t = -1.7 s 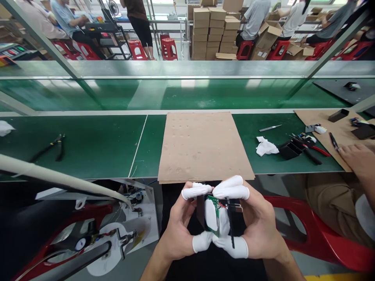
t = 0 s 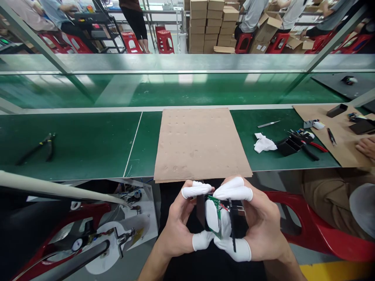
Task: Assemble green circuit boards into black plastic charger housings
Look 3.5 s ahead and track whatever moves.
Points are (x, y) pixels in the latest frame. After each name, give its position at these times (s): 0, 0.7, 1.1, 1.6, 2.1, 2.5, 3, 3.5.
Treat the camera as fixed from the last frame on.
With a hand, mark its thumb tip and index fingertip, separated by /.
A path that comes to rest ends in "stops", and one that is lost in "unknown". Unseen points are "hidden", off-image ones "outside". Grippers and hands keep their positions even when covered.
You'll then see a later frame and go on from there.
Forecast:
green circuit board with black plug cover: (221, 217) (217, 214) (235, 223) (224, 219) (219, 217) stops
left hand: (219, 250)/(207, 193) (219, 245)/(206, 193) (218, 245)/(207, 194) (219, 249)/(209, 194) (218, 240)/(208, 193) (217, 238)/(209, 194) (219, 243)/(208, 192) (218, 248)/(206, 193)
right hand: (219, 234)/(220, 202) (217, 230)/(215, 198) (228, 237)/(232, 204) (225, 233)/(222, 203) (223, 230)/(218, 203) (221, 230)/(217, 199) stops

